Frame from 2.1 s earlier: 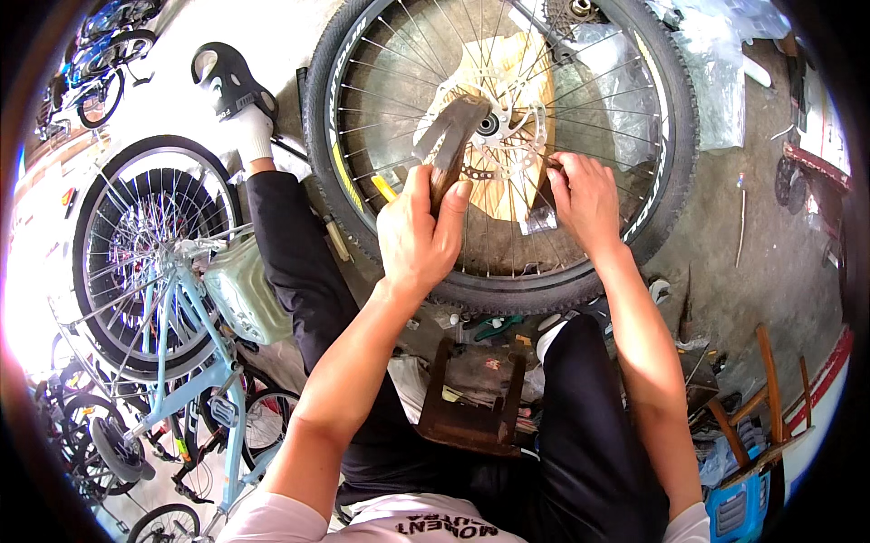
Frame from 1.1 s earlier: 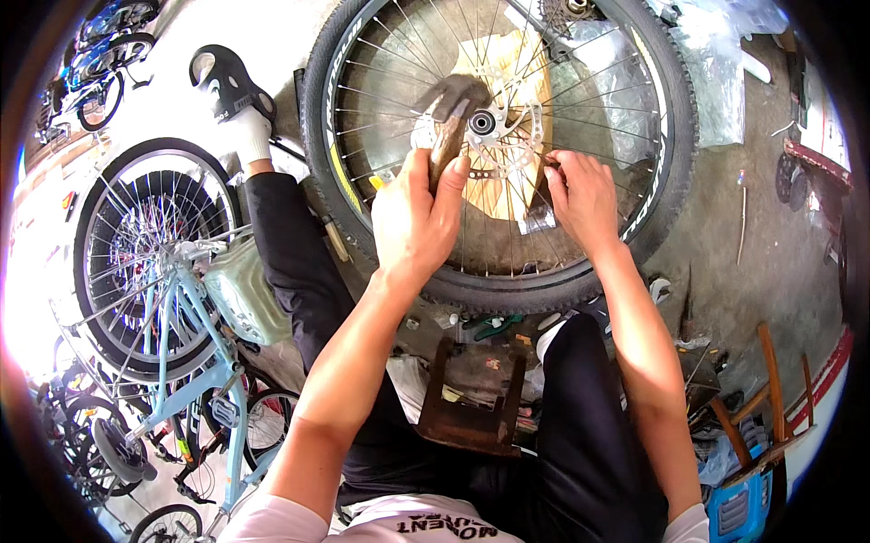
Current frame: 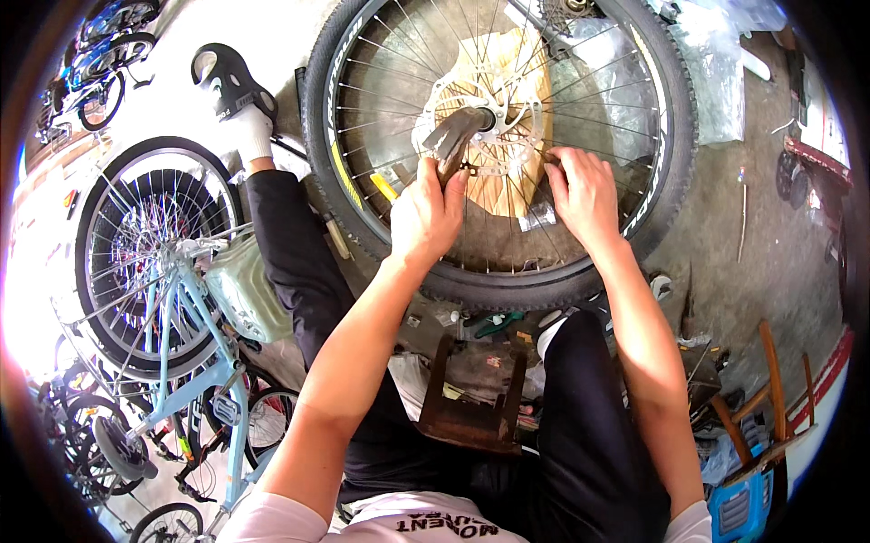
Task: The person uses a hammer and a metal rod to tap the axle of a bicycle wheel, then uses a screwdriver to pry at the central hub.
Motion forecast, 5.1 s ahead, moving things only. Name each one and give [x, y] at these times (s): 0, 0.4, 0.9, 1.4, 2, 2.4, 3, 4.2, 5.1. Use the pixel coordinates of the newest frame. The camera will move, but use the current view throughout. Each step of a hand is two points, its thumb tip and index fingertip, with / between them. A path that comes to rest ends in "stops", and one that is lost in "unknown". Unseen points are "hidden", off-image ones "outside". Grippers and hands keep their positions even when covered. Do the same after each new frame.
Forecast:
claw hammer with wooden handle: [450, 153] [451, 153] [446, 154] [557, 184] [719, 156] [708, 155] [701, 168] stops
metal rod: [742, 223] [742, 223] [742, 223] [742, 223] [742, 223] [742, 223] [739, 207] [432, 143] [448, 122]
left hand: [462, 173]/[439, 166] [463, 172]/[441, 164] [462, 171]/[439, 168] [545, 201]/[555, 223] [573, 290]/[569, 274] [534, 315]/[529, 300] [535, 317]/[532, 303] [446, 146]/[440, 132] [457, 121]/[449, 110]
right hand: [550, 166]/[556, 157] [553, 167]/[557, 155] [551, 168]/[554, 154] [560, 218]/[553, 205] [703, 165]/[710, 168] [694, 162]/[707, 161] [730, 221]/[741, 215] [561, 155]/[562, 139] [565, 166]/[566, 158]

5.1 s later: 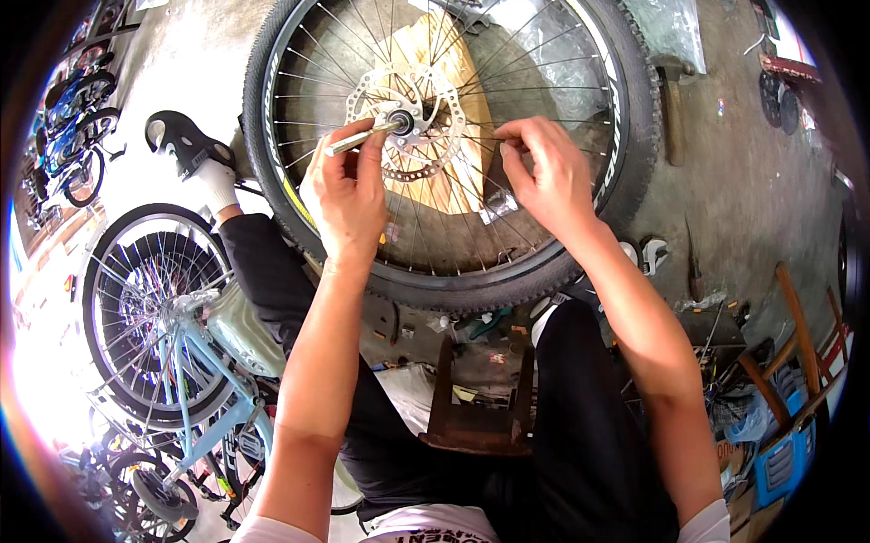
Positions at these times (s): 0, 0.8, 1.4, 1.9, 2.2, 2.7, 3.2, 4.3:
metal rod: [360, 137] [363, 133] [367, 132] [369, 135] [367, 132] [367, 137] [338, 135] [359, 137]
left hand: [375, 132]/[367, 122] [381, 129]/[376, 122] [385, 131]/[379, 122] [383, 134]/[378, 127] [380, 133]/[375, 125] [381, 133]/[377, 127] [347, 130]/[348, 123] [372, 135]/[370, 127]
right hand: [510, 146]/[508, 137] [510, 149]/[509, 134] [478, 148]/[482, 143] [484, 146]/[480, 144] [486, 146]/[480, 145] [493, 148]/[472, 139] [477, 146]/[475, 139] [479, 145]/[472, 140]

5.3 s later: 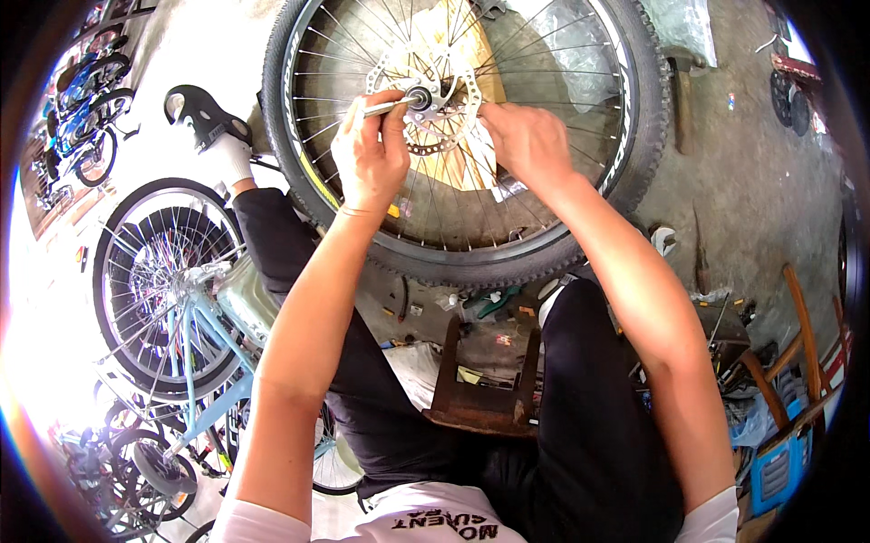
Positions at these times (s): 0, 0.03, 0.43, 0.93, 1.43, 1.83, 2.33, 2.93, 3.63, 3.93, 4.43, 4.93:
claw hammer with wooden handle: [682, 102] [682, 102] [682, 102] [682, 102] [682, 102] [682, 102] [682, 102] [714, 137] [362, 184] [390, 159] [375, 158] [403, 157]
metal rod: [389, 106] [390, 107] [390, 104] [391, 105] [389, 107] [394, 107] [394, 111] [394, 111] [450, 98] [453, 87] [457, 81] [464, 84]
left hand: [399, 110]/[398, 101] [399, 110]/[399, 102] [396, 104]/[401, 97] [401, 107]/[402, 98] [401, 107]/[400, 100] [415, 113]/[400, 92] [416, 176]/[409, 158] [505, 209]/[503, 183] [341, 173]/[378, 167] [356, 149]/[399, 148] [351, 150]/[390, 142] [375, 150]/[415, 148]
right hand: [499, 129]/[495, 127] [499, 129]/[495, 127] [499, 127]/[496, 127] [493, 125]/[490, 120] [498, 127]/[494, 123] [503, 124]/[500, 115] [681, 121]/[699, 112] [679, 148]/[689, 137] [462, 106]/[455, 94] [476, 88]/[464, 71] [473, 92]/[463, 74] [479, 96]/[468, 79]

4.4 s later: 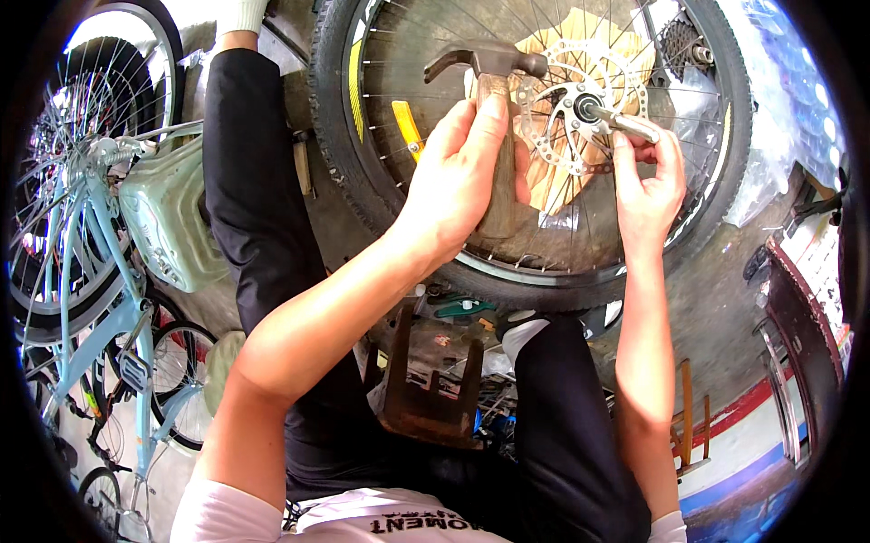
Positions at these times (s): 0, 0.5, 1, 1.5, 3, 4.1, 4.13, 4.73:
claw hammer with wooden handle: [495, 119] [533, 145] [519, 136] [565, 237] [537, 175] [538, 236] [536, 236] [515, 193]
metal rod: [625, 122] [626, 128] [622, 125] [612, 128] [599, 129] [619, 119] [620, 116] [624, 109]
left hand: [509, 101]/[530, 119] [537, 126]/[551, 147] [539, 127]/[550, 143] [513, 250]/[546, 214] [494, 202]/[510, 171] [505, 251]/[511, 214] [505, 259]/[511, 220] [511, 238]/[493, 191]
right hand: [622, 138]/[632, 121] [623, 145]/[632, 128] [624, 146]/[634, 129] [635, 151]/[658, 134] [622, 150]/[629, 143] [632, 143]/[648, 129] [634, 141]/[651, 126] [620, 119]/[630, 102]

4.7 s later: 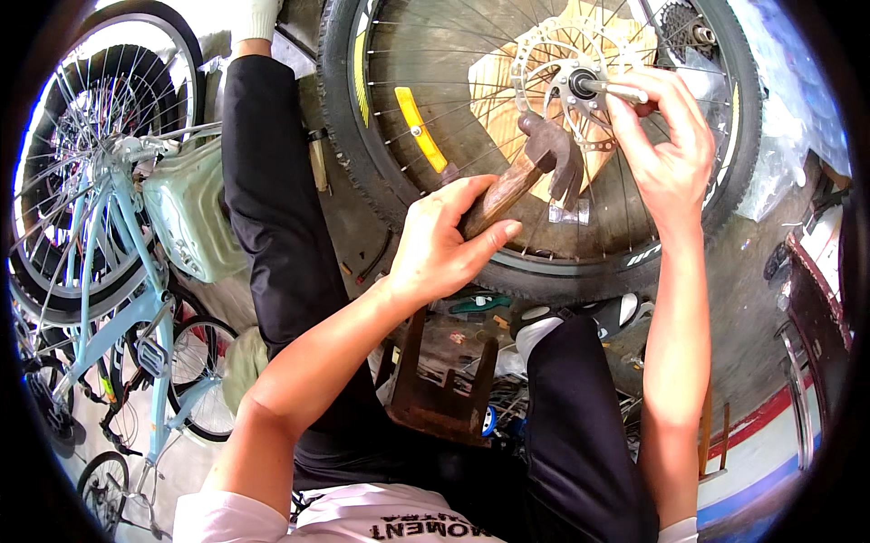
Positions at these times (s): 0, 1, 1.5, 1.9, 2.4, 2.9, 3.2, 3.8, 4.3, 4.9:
claw hammer with wooden handle: [514, 182] [550, 117] [553, 115] [505, 137] [527, 115] [505, 164] [449, 313] [574, 257] [682, 273] [680, 280]
metal rod: [616, 90] [624, 82] [637, 75] [735, 134] [715, 187] [712, 182] [714, 181] [767, 305] [750, 311] [667, 259]
left hand: [513, 228]/[495, 182] [538, 141]/[544, 143] [537, 139]/[543, 140] [494, 166]/[507, 158] [524, 137]/[528, 134] [503, 186]/[501, 174] [424, 326]/[429, 305] [560, 286]/[568, 252] [659, 290]/[672, 267] [643, 282]/[662, 262]
right hand: [613, 100]/[619, 81] [619, 99]/[628, 78] [624, 92]/[638, 77] [741, 143]/[753, 119] [734, 193]/[737, 185] [734, 189]/[736, 174] [742, 194]/[740, 172] [779, 328]/[780, 317] [761, 331]/[761, 322] [672, 261]/[674, 247]

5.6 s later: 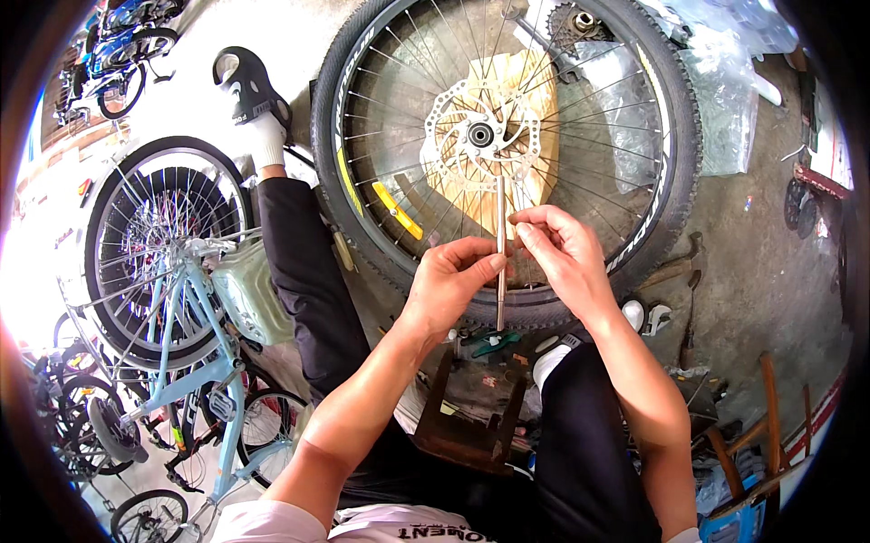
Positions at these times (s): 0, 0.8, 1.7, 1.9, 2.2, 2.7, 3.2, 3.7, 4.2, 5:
metal rod: [502, 251] [462, 210] [545, 308] [536, 301] [520, 298] [517, 311] [545, 283] [684, 183] [441, 220] [382, 363]
long screwdriver with yellow handle: hidden hidden hidden hidden [688, 418] [688, 418] [688, 418] [688, 418] [688, 418] [674, 400]
left hand: [501, 259]/[509, 250] [461, 189]/[470, 197] [542, 318]/[551, 297] [536, 313]/[537, 292] [529, 303]/[524, 281] [537, 309]/[535, 287] [563, 299]/[570, 280] [710, 184]/[701, 167] [438, 222]/[449, 204] [399, 366]/[408, 349]
right hand: [523, 228]/[515, 225] [533, 229]/[524, 222] [690, 333]/[702, 328] [691, 344]/[701, 341] [621, 370]/[628, 364] [783, 338]/[794, 283] [783, 269]/[800, 215] [764, 271]/[765, 206] [681, 274]/[678, 262] [660, 426]/[669, 422]

